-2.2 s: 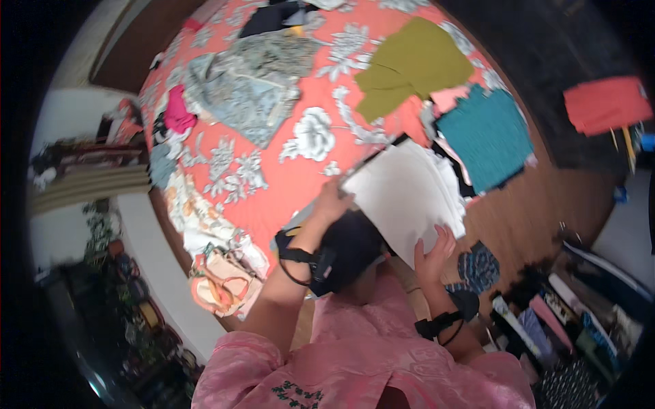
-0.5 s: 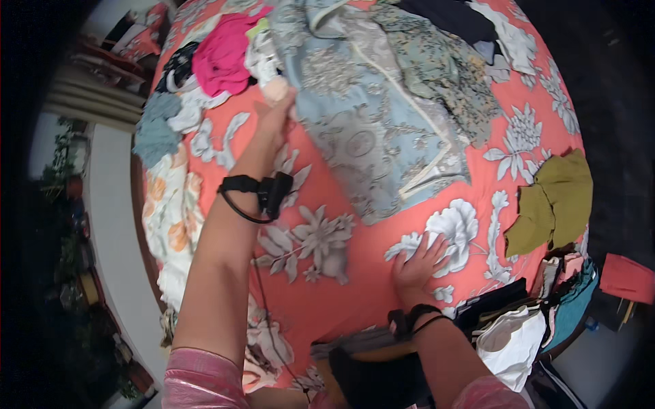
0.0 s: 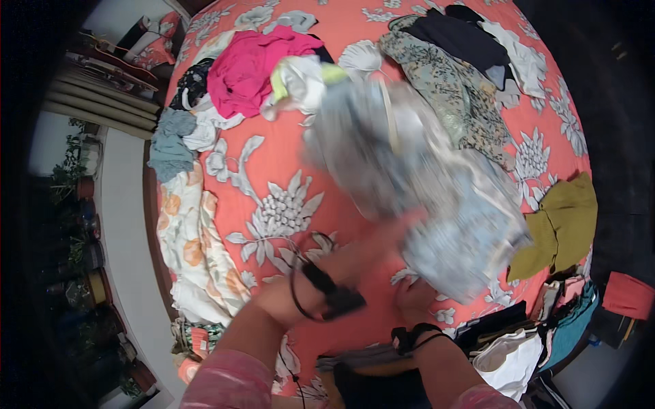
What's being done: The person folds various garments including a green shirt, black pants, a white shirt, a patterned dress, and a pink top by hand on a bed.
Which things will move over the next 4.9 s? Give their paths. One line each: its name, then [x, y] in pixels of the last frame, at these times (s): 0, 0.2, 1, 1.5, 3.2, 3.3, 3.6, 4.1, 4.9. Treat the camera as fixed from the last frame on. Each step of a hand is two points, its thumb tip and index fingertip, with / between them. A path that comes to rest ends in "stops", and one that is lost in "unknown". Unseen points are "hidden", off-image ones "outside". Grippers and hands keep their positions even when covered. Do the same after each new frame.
blue brocade dress: [420, 179] [457, 231] [437, 235] [437, 235] hidden hidden hidden hidden hidden
hot pink top: [251, 70] [251, 70] [264, 60] [288, 221] hidden hidden hidden outside outside
white garment with lime and navy panels: [302, 84] [415, 323] stops
left hand: [417, 208]/[421, 212] [441, 267]/[427, 285] [276, 84]/[280, 66] [314, 295]/[316, 271] unknown
right hand: [409, 278]/[421, 269] [402, 282]/[411, 273] [389, 292]/[404, 279] [392, 290]/[411, 274] unknown

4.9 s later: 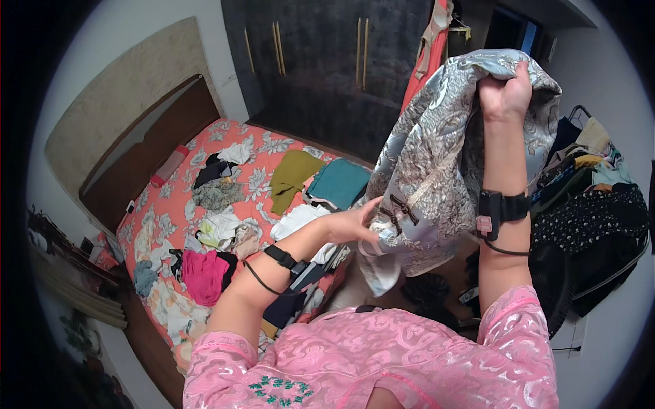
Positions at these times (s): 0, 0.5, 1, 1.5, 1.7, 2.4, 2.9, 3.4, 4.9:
blue brocade dress: [445, 169] [406, 174] [388, 200] [377, 216] [376, 207] [350, 180] [331, 199] [271, 191] [183, 242]
left hand: [379, 241]/[388, 202] [363, 89]/[366, 87] [443, 133]/[421, 129] [335, 162]/[340, 180] [291, 212]/[300, 204] [243, 105]/[253, 101] [222, 137]/[231, 128] [144, 71]/[147, 50] [62, 229]/[54, 216]
right hand: [523, 62]/[504, 46] [505, 166]/[502, 153] [442, 175]/[472, 127] [412, 127]/[406, 128] [426, 120]/[427, 112] [460, 89]/[451, 78] [410, 113]/[409, 111] [331, 103]/[327, 98] [166, 108]/[168, 101]

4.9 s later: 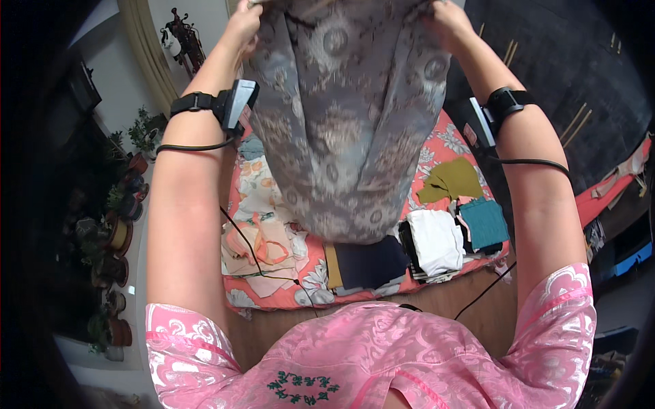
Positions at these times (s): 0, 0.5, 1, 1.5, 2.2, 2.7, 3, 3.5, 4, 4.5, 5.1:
blue brocade dress: [343, 118] [362, 136] [364, 208] [361, 210] [359, 214] [362, 202] [362, 203] [365, 206] [363, 206] [357, 166] [353, 74]
left hand: [255, 9]/outside [280, 150]/[288, 142] [360, 290]/[362, 291] [342, 237]/[342, 236] [350, 207]/[351, 207] [366, 193]/[364, 201] [359, 192]/[357, 193] [342, 182]/[343, 186] [331, 245]/[329, 246] [363, 273]/[344, 252] [382, 189]/[351, 159]
right hand: [420, 7]/[421, 7] [457, 143]/[441, 130] [433, 272]/[429, 271] [376, 210]/[377, 213] [366, 202]/[368, 203] [367, 190]/[369, 190] [369, 196]/[370, 195] [382, 275]/[374, 273] [419, 235]/[429, 226] [397, 170]/[389, 171] [384, 21]/[373, 12]

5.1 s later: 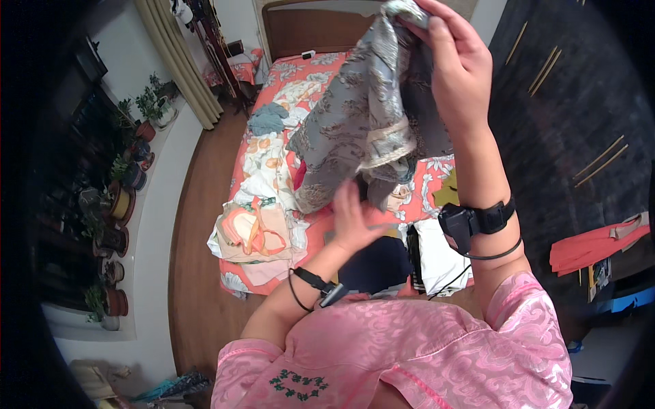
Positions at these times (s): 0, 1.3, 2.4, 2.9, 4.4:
blue brocade dress: [363, 112] [468, 150] [368, 223] [371, 222] [378, 218]
left hand: [384, 221]/[352, 183] [189, 74]/[202, 70] [292, 250]/[293, 252] [281, 234]/[284, 233] [368, 225]/[366, 202]
right hand: [433, 18]/outside [642, 211]/[639, 180] [433, 235]/[435, 220] [484, 198]/[480, 197] [404, 276]/[405, 273]

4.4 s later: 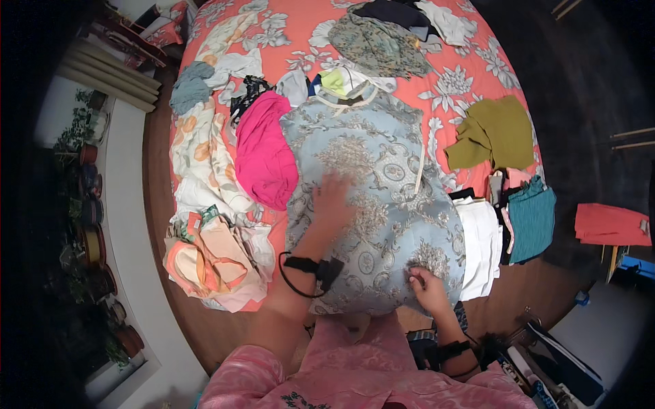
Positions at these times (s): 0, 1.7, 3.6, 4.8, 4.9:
blue brocade dress: [368, 199] [370, 225] [356, 147] [312, 105] [328, 132]
left hand: [355, 209]/[347, 175] [298, 316]/[296, 300] [322, 183]/[305, 167] [327, 131]/[326, 111] [366, 156]/[360, 139]
right hand: [412, 279]/[414, 271] [455, 320]/[450, 311] [349, 194]/[343, 169] [315, 135]/[303, 91] [363, 151]/[343, 133]

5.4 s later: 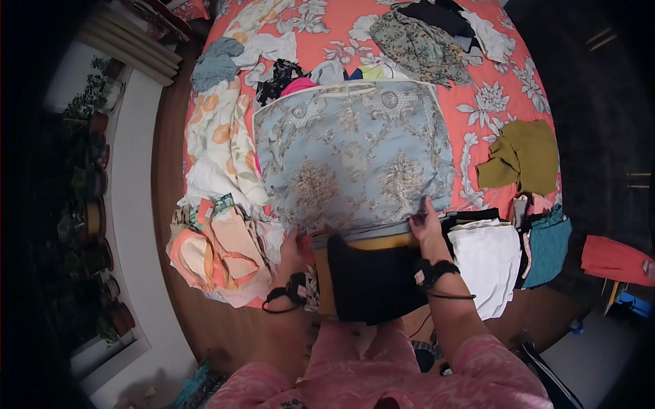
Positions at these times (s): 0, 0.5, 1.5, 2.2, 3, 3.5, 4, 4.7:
blue brocade dress: [353, 158] [341, 164] [295, 168] [312, 262] [340, 226] [341, 222] [490, 142] [487, 166]
small beige garment: hidden hidden [410, 176] [410, 176] [410, 176] [410, 176] [406, 175] [434, 247]
left hand: [300, 232]/[298, 227] [293, 227]/[300, 219] [286, 221]/[297, 216] [296, 319]/[305, 307] [305, 233]/[289, 227] [285, 232]/[298, 224] [392, 190]/[384, 181] [424, 306]/[428, 290]
right hand: [427, 197]/[420, 203] [413, 177]/[418, 170] [336, 200]/[335, 196] [316, 250]/[308, 244] [373, 221]/[380, 215] [372, 237]/[374, 220] [509, 177]/[503, 169] [438, 238]/[420, 233]

